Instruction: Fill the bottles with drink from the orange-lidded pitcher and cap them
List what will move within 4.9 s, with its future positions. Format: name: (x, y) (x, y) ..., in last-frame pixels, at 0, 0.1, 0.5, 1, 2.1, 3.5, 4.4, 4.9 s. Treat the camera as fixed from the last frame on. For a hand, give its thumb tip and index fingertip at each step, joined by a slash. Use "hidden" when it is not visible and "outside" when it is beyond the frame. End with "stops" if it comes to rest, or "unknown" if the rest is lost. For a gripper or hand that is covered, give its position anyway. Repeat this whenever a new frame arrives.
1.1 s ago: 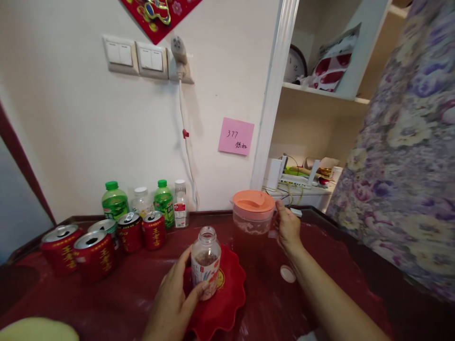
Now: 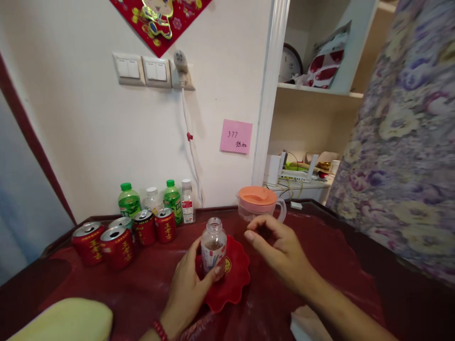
wide white bottle cap: (286, 260) (286, 260) (288, 257) (260, 251) (213, 226) stops
left hand: (215, 262)/(204, 238) (215, 262)/(204, 237) (212, 260)/(204, 237) (210, 265)/(202, 240) (211, 272)/(206, 241) stops
right hand: (252, 231)/(253, 234) (262, 234)/(264, 240) (289, 265)/(282, 247) (259, 260)/(250, 241) (208, 233)/(213, 221) (212, 227)/(215, 213) (213, 228)/(213, 213) (207, 229)/(212, 213)

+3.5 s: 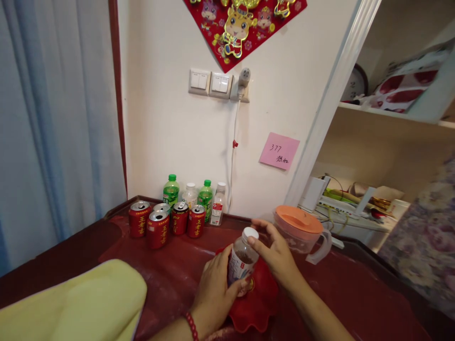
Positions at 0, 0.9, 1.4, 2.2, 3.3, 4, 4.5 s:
wide clear bottle with white patterned label: (242, 261) (243, 261) (242, 261) (242, 261) (250, 260) (385, 302) (349, 258)
wide white bottle cap: (250, 234) (251, 233) (251, 234) (253, 233) (260, 233) (402, 261) (362, 234)
left hand: (238, 281)/(234, 247) (238, 279)/(234, 246) (238, 278)/(235, 246) (242, 276)/(235, 246) (217, 244)/(217, 239) stops
right hand: (251, 235)/(252, 222) (251, 236)/(250, 221) (247, 235)/(250, 221) (249, 237)/(253, 219) (243, 263)/(255, 233) (374, 290)/(379, 262) (342, 248)/(356, 239)

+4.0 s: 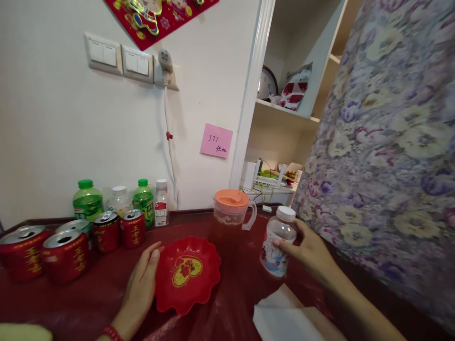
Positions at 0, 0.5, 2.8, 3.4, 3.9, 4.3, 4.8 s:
wide clear bottle with white patterned label: (279, 243) (269, 221) (259, 223) stops
wide white bottle cap: (286, 213) (275, 202) (264, 205) stops
slim clear bottle with red and white label: (161, 204) (161, 204) (161, 204) (161, 204) (161, 204) (158, 212) (138, 216)
left hand: (154, 250)/(159, 245) (155, 249)/(159, 245) (59, 196)/(79, 199) outside/(1, 221) unknown
right hand: (274, 238)/(279, 218) (265, 216)/(274, 206) unknown

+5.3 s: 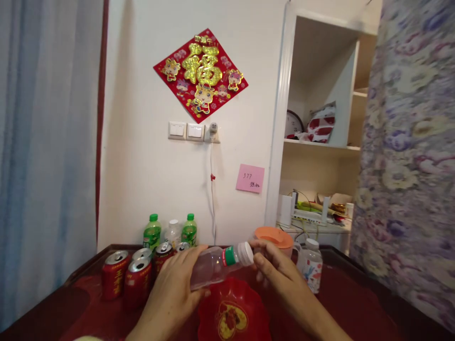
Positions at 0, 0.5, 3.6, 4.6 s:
clear pitcher with orange lid: (274, 246) (274, 246) hidden (290, 275)
slim clear bottle with red and white label: (212, 265) (225, 275) (228, 289) (230, 293)
small white bottle cap: (245, 253) (258, 271) hidden hidden
left hand: (201, 286)/(207, 248) (201, 287)/(217, 258) (232, 299)/(217, 269) (229, 313)/(224, 274)
right hand: (253, 254)/(247, 248) (259, 274)/(255, 273) unknown

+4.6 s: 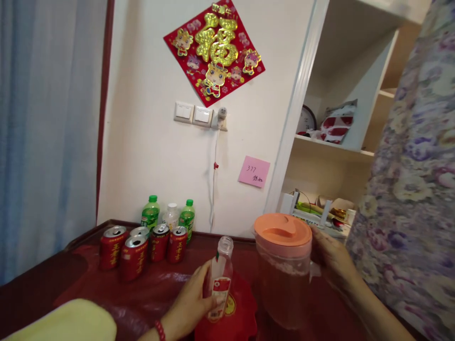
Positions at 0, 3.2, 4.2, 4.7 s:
clear pitcher with orange lid: (284, 270) (273, 258) (278, 256) (279, 255)
left hand: (217, 297)/(216, 260) (220, 305)/(220, 270) (220, 305)/(220, 271) (219, 305)/(220, 274)
right hand: (309, 227)/(310, 244) (274, 211)/(295, 225) (277, 208)/(296, 222) (278, 207)/(300, 222)

